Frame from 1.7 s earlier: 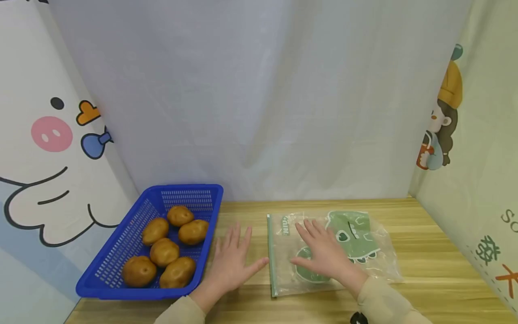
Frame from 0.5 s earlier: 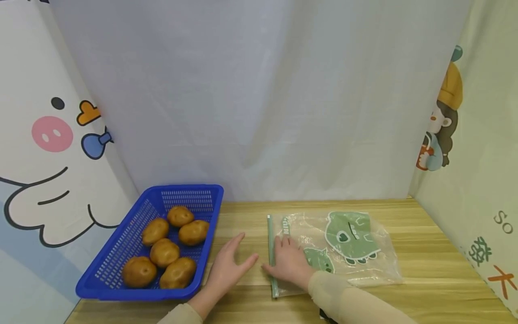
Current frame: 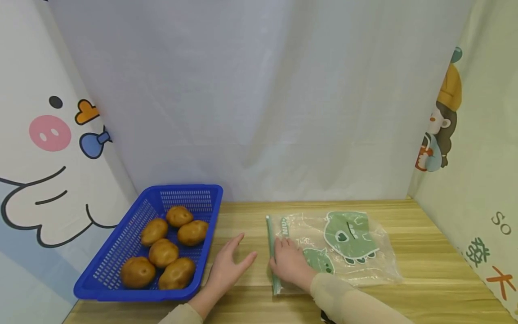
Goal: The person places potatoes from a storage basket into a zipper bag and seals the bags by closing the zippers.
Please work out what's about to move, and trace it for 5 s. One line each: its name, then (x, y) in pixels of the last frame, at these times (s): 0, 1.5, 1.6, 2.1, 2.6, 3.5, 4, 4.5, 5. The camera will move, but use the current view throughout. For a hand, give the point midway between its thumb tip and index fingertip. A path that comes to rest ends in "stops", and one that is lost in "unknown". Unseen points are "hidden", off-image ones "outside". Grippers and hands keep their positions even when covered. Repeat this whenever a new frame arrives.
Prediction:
clear zipper bag with green dinosaur print: (331, 251) (326, 233) (324, 233) (319, 226) (306, 218) (304, 214) (304, 215) (308, 218) (310, 220)
left hand: (247, 238) (267, 226) (270, 226) (272, 225) (260, 221) (257, 212) (244, 215) (207, 210) (182, 226)
right hand: (271, 243) (292, 224) (292, 224) (302, 219) (325, 207) (323, 189) (318, 188) (319, 192) (319, 193)

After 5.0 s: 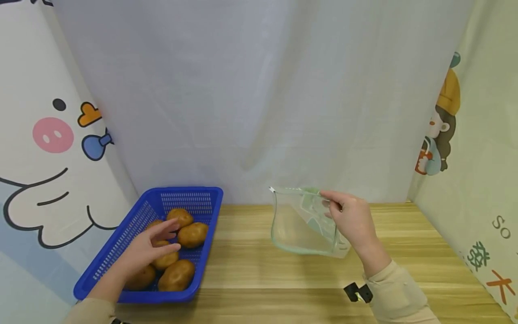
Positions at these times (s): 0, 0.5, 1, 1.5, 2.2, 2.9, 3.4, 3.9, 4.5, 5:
large oblong potato: (176, 275) (176, 275) (178, 277) (179, 267) (205, 233) (275, 233) (295, 227) (302, 236) (312, 228) (312, 228)
left hand: (182, 227) (186, 253) (189, 267) (188, 257) (215, 227) (279, 227) (295, 221) (294, 219) (277, 215) (229, 186)
right hand: (319, 195) (317, 196) (316, 197) (316, 196) (313, 195) (307, 196) (306, 196) (310, 192) stops

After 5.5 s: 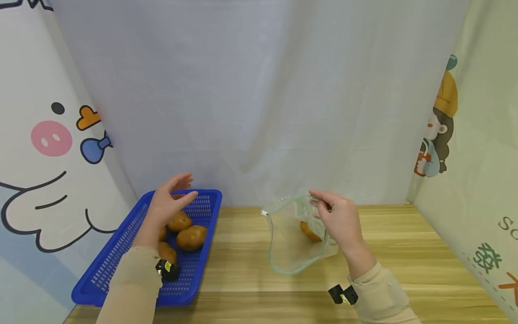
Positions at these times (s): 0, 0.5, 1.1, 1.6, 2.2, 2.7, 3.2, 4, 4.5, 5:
oval potato: (192, 238) (192, 238) (192, 238) (193, 238) (194, 231) (201, 211) (220, 198) (263, 206) (292, 229) (293, 232)
left hand: (195, 182) (197, 202) (202, 220) (202, 229) (199, 223) (204, 204) (221, 192) (262, 199) (290, 219) (291, 224)

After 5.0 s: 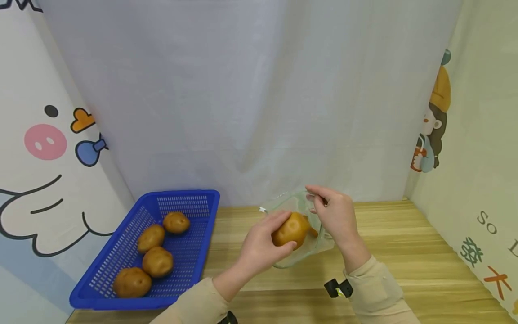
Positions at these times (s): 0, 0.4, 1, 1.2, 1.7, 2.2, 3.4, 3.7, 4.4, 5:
oval potato: (291, 231) (297, 239) (304, 232) stops
round potato: (158, 262) (158, 262) (158, 262) (158, 262) (158, 262) (158, 262) (158, 262) (156, 268) (158, 275) (159, 267)
left hand: (288, 223) (284, 220) (275, 221) (261, 219) (204, 215) (167, 225) (166, 251) (173, 254) (175, 265) (174, 255)

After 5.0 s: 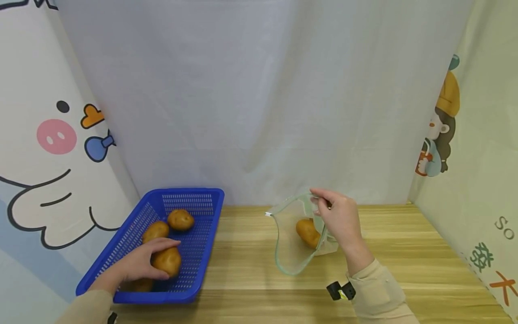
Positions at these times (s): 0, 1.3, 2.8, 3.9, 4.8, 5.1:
round potato: (166, 261) (225, 232) (300, 230) (305, 238) stops
left hand: (178, 252) (232, 224) (298, 228) (266, 223) (183, 227) (167, 234)

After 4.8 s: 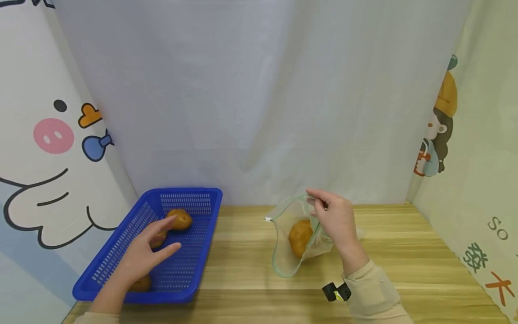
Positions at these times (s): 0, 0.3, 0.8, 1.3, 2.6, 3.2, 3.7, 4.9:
plump brown potato: (135, 281) (135, 281) (135, 281) (138, 279) (160, 279) (163, 263) (176, 246) (243, 241)
left hand: (181, 226) (164, 234) (152, 245) (155, 256) (165, 270) (168, 252) (182, 236) (243, 229)

